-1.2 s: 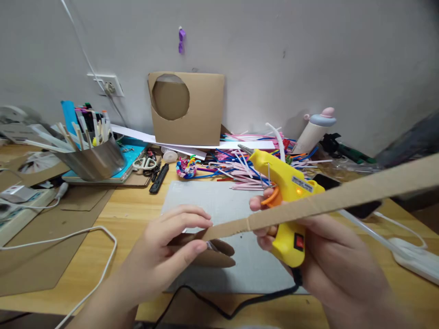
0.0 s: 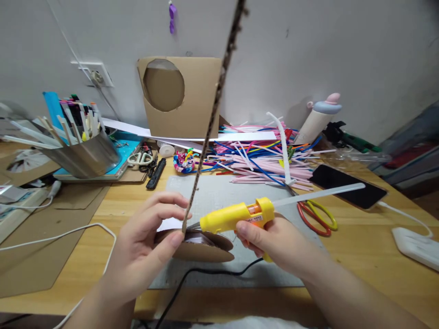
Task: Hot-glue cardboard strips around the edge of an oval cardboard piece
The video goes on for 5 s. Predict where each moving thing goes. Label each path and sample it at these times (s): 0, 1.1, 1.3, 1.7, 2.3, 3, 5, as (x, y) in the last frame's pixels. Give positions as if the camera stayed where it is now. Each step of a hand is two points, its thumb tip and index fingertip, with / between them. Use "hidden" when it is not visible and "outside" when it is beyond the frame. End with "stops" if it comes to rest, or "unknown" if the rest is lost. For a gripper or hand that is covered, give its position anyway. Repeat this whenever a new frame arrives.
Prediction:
yellow hot glue gun: (241, 218) (254, 221) (256, 222) (260, 222) (265, 225) (271, 228) (237, 200)
left hand: (181, 229)/(188, 222) (179, 228)/(187, 222) (178, 228)/(186, 223) (177, 227)/(185, 223) (177, 225)/(186, 222) (176, 225)/(184, 221) (175, 247)/(185, 237)
right hand: (229, 222)/(243, 243) (244, 224)/(261, 249) (245, 224)/(264, 252) (248, 224)/(265, 250) (250, 228)/(264, 246) (258, 229)/(279, 257) (261, 207)/(259, 205)

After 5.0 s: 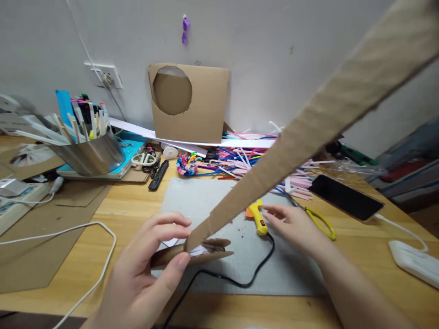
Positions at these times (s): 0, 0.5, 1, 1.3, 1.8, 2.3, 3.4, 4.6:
oval cardboard piece with edge strip: (194, 249) (184, 255) (189, 257) (193, 257) (193, 261) (192, 262) (188, 268) (205, 280)
left hand: (181, 248)/(192, 238) (194, 251)/(203, 238) (186, 259)/(178, 259) (185, 261)/(177, 264) (184, 266)/(177, 269) (182, 268)/(175, 271) (181, 273)/(174, 277) (196, 304)/(187, 292)

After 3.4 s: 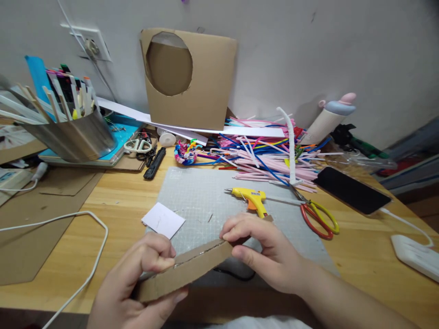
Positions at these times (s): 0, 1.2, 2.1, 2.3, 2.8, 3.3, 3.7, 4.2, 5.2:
oval cardboard piece with edge strip: (187, 270) (207, 284) (202, 287) (200, 285) (205, 285) (212, 281) (210, 279) (207, 277) (212, 265)
left hand: (178, 273)/(171, 278) (196, 312)/(186, 297) (187, 305)/(195, 320) (192, 296)/(198, 307) unknown
right hand: (233, 251)/(226, 247) (219, 314)/(226, 287) (216, 303)/(225, 287) (220, 301)/(228, 290) (220, 304)/(228, 294) (222, 299)/(225, 291) (225, 298)/(228, 289) (219, 295)/(225, 285) (225, 212)/(225, 235)

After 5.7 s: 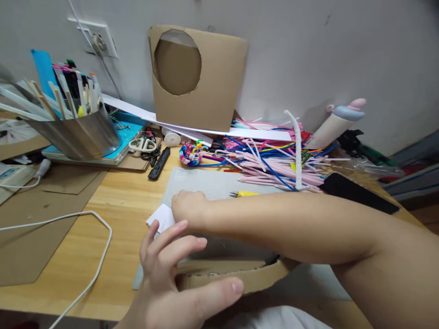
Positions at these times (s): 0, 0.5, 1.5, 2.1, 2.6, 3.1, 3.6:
small white card: (161, 218) (193, 215) (227, 197) (208, 228) (213, 242) (226, 245) (238, 240)
left hand: (218, 273)/(236, 288) (217, 270)/(233, 291) (209, 267)/(236, 282) (214, 267)/(231, 278) (227, 263)/(239, 271) (220, 268)/(236, 284) (216, 262)/(233, 288)
right hand: (173, 219)/(174, 209) (194, 224)/(190, 218) (221, 182)/(210, 199) (209, 232)/(210, 230) (217, 238)/(218, 251) (228, 240)/(232, 252) (238, 238)/(238, 243)

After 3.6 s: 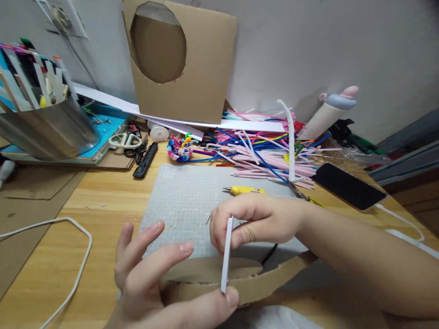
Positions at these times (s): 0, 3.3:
oval cardboard piece with edge strip: (214, 277) (217, 265)
small white card: (227, 254) (218, 214)
left hand: (205, 273)/(224, 304) (180, 269)/(206, 274)
right hand: (228, 249)/(229, 251) (240, 208)/(222, 208)

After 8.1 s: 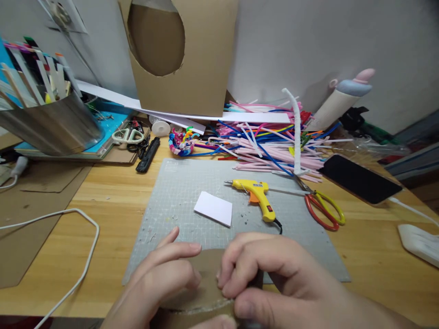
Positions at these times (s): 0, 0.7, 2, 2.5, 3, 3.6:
oval cardboard piece with edge strip: (206, 289) (209, 264) (194, 282) (202, 282) (184, 291) (192, 278)
right hand: (225, 306)/(237, 316) (257, 209)/(254, 245) (228, 293)/(226, 280) (207, 326)/(212, 312) (214, 304)/(217, 303) (222, 274)/(223, 271)

